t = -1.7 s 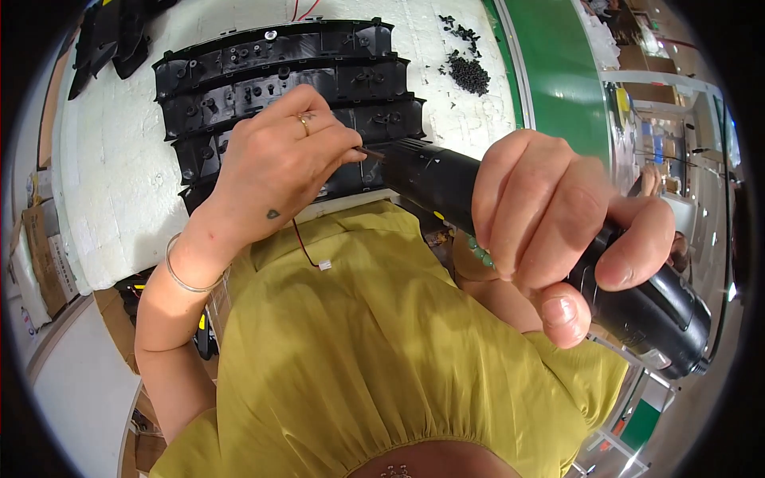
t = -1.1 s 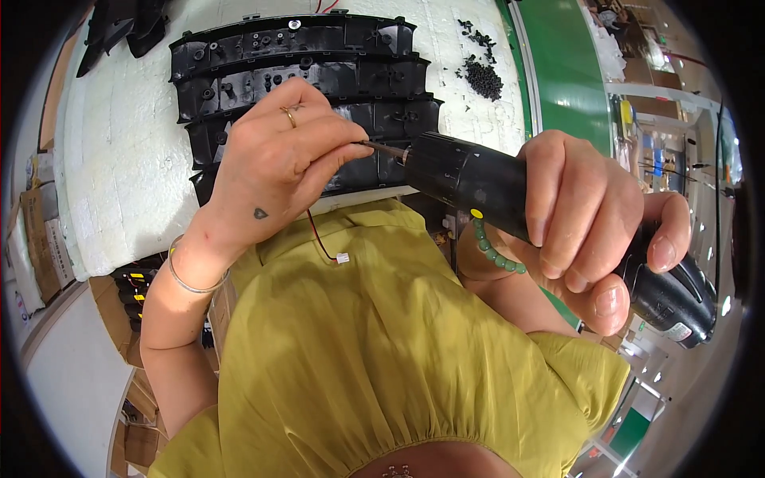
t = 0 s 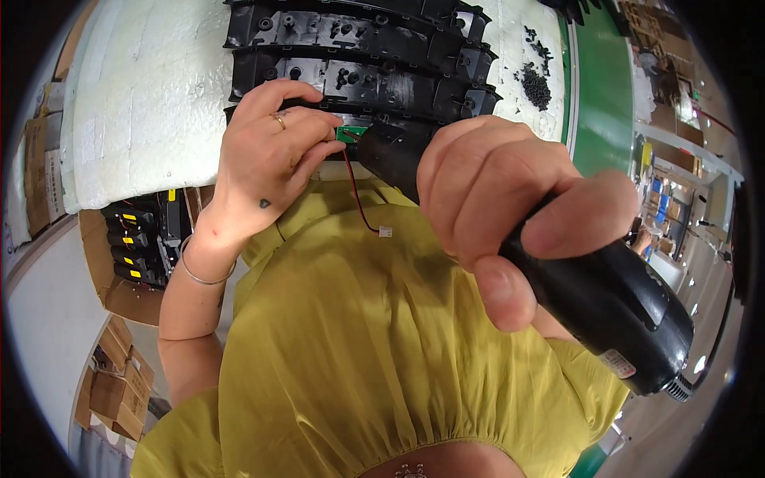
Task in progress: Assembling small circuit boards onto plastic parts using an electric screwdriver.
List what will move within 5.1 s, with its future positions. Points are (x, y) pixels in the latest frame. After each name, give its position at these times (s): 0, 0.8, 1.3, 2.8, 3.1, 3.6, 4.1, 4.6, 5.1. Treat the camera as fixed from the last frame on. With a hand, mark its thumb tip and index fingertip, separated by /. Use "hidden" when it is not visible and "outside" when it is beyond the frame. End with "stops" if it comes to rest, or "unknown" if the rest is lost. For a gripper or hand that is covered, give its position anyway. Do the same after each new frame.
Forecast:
black electric screwdriver: (532, 239) (500, 217) (547, 231) (641, 208) (619, 126) (648, 186) (662, 205) (659, 201) (651, 205)
left hand: (330, 145)/(323, 134) (335, 144)/(329, 133) (347, 148)/(350, 135) (323, 150)/(330, 126) (319, 144)/(325, 122) (470, 84)/(492, 73) (497, 101)/(503, 88) outside outside
right hand: (465, 292)/(522, 251) (437, 259)/(497, 223) (566, 384)/(660, 309) (610, 221)/(655, 190) (609, 103)/(625, 92) (658, 199)/(691, 180) (667, 260)/(704, 237) (648, 214)/(675, 196) (641, 207)/(667, 189)

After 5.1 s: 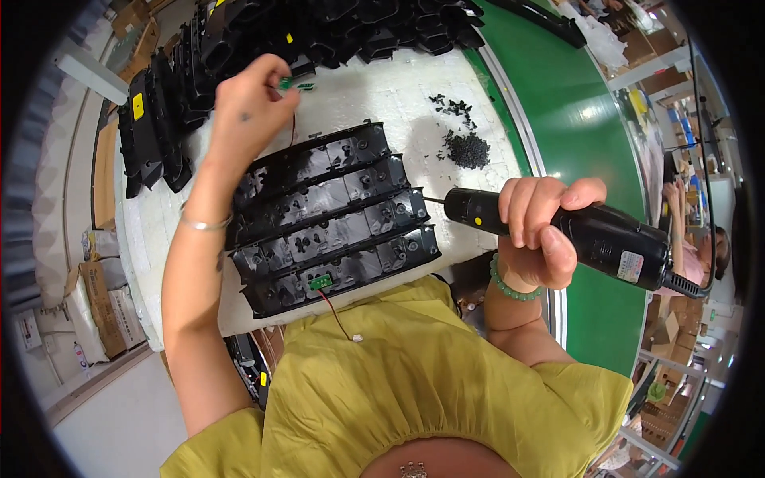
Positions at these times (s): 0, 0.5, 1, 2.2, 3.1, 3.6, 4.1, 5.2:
black electric screwdriver: (562, 227) (481, 238) (368, 284) (423, 264) (556, 163) (582, 189) (585, 202) (550, 241)
small green circuit board with wire: (287, 84) (265, 228) (298, 250) (307, 242) hidden hidden hidden hidden
left hand: (292, 89)/(281, 76) (271, 226)/(270, 201) (312, 247)/(308, 244) (304, 251)/(301, 246) (395, 176)/(393, 158) (445, 162)/(439, 147) (439, 166)/(443, 156) (420, 188)/(456, 157)
right hand: (549, 239)/(578, 193) (520, 268)/(535, 207) (352, 294)/(353, 248) (369, 260)/(370, 226) (551, 152)/(563, 114) (603, 194)/(629, 151) (615, 215)/(650, 170) (573, 287)/(611, 244)

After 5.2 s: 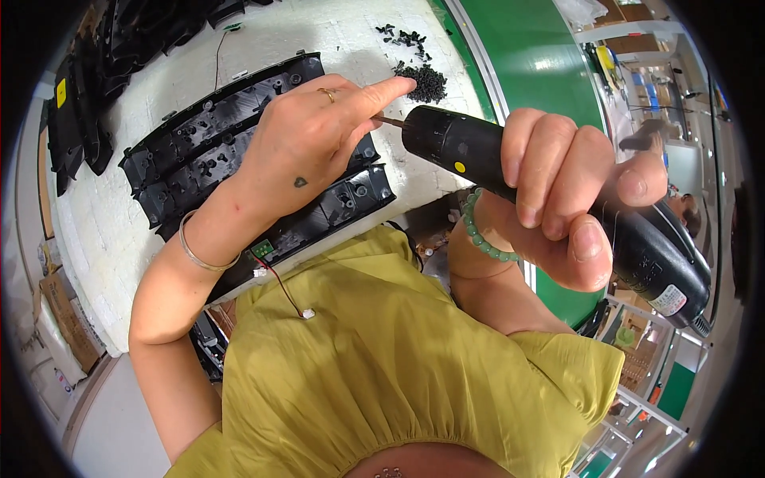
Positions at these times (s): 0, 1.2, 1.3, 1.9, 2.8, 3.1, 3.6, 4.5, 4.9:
black electric screwdriver: (562, 185) (564, 177) (564, 177) (554, 173) (254, 268) (241, 269) (203, 292) (217, 275) (221, 282)
left hand: (370, 124)/(415, 84) (371, 121)/(414, 88) (370, 121)/(413, 87) (349, 126)/(398, 89) (237, 212)/(228, 193) (236, 207)/(227, 196) (238, 208)/(230, 202) (227, 219)/(225, 174) (226, 222)/(231, 179)
right hand: (589, 248)/(649, 197) (596, 245)/(660, 196) (596, 247)/(660, 197) (586, 237)/(649, 179) (245, 276)/(226, 211) (236, 279)/(209, 213) (191, 296)/(192, 254) (257, 340)/(177, 268) (251, 354)/(221, 292)

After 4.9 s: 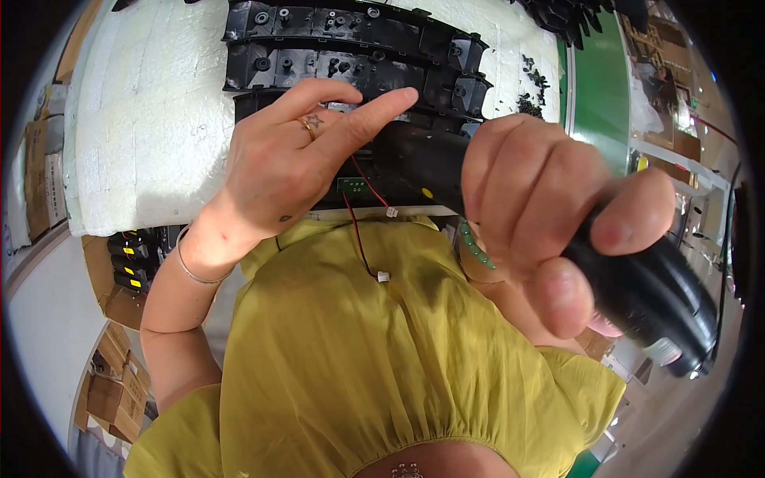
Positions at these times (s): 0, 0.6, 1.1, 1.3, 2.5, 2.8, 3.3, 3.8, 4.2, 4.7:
black electric screwdriver: (556, 221) (513, 213) (510, 246) (622, 193) (635, 213) (634, 217) (648, 231) (648, 224) (642, 230) (638, 233)
left hand: (331, 134)/(399, 97) (333, 139)/(353, 111) (330, 131)/(356, 106) (324, 130)/(336, 108) (494, 133)/(501, 117) (487, 128)/(491, 116) (480, 119)/(484, 110) outside outside outside
right hand: (540, 303)/(609, 239) (445, 224)/(515, 174) (389, 222)/(452, 189) (577, 188)/(635, 138) (655, 241)/(685, 227) (656, 268)/(688, 237) (646, 279)/(689, 257) (639, 234)/(672, 216) (635, 242)/(668, 222) (637, 245)/(667, 217)

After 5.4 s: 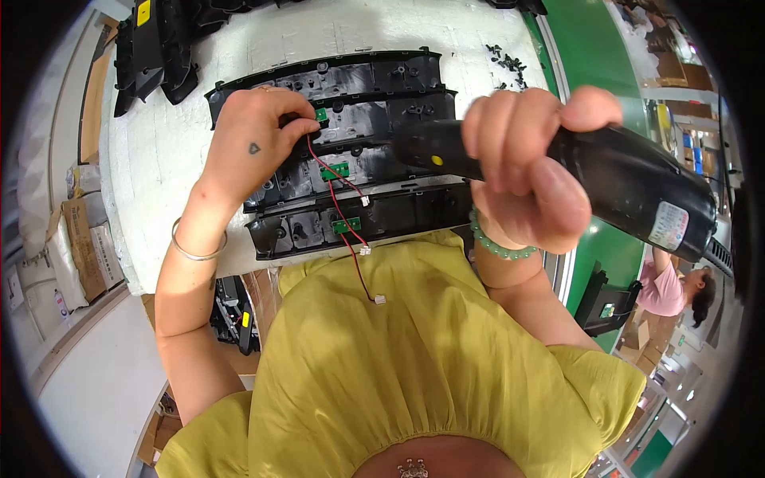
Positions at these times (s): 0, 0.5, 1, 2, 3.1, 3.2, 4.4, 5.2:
black electric screwdriver: (562, 161) (484, 118) (448, 127) (557, 31) (616, 142) (624, 157) (498, 160) (406, 75)
left hand: (311, 124)/(308, 116) (317, 129)/(313, 127) (322, 130)/(316, 130) (314, 125)/(310, 117) (416, 115)/(402, 98) (417, 119)/(401, 103) (326, 144)/(322, 95) (307, 128)/(306, 114)
right hand: (549, 179)/(587, 92) (427, 120)/(445, 41) (373, 124)/(403, 61) (538, 0)/outside (660, 172)/(698, 127) (660, 198)/(709, 154) (509, 198)/(561, 81) (323, 97)/(327, 36)

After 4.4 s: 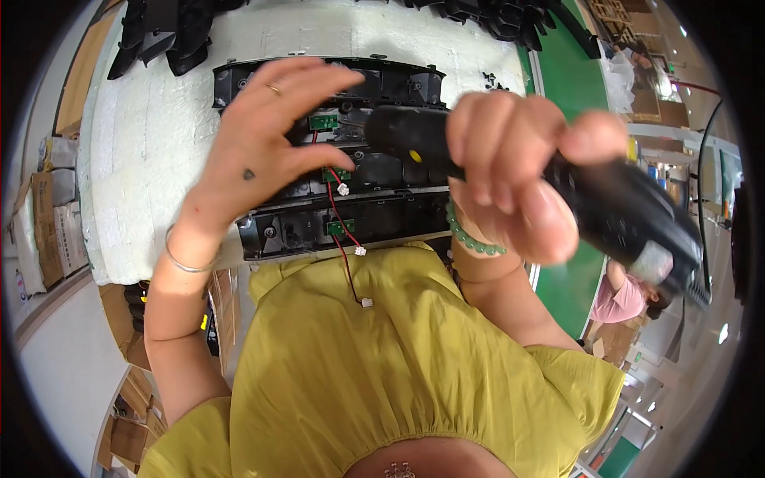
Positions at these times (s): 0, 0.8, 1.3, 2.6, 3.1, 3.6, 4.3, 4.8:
black electric screwdriver: (544, 173) (461, 92) (464, 69) (612, 196) (609, 199) (568, 222) (453, 123) (427, 117)
left hand: (334, 142)/(342, 93) (309, 125)/(310, 111) (305, 122)/(307, 108) (441, 140)/(442, 127) (422, 138)/(428, 129) (364, 138)/(373, 125) (304, 115)/(306, 103) (309, 115)/(309, 109)
right hand: (541, 203)/(601, 129) (372, 93)/(396, 38) (327, 81)/(344, 49) (639, 220)/(677, 196) (629, 245)/(676, 213) (570, 288)/(648, 252) (378, 134)/(423, 61) (335, 132)/(370, 85)

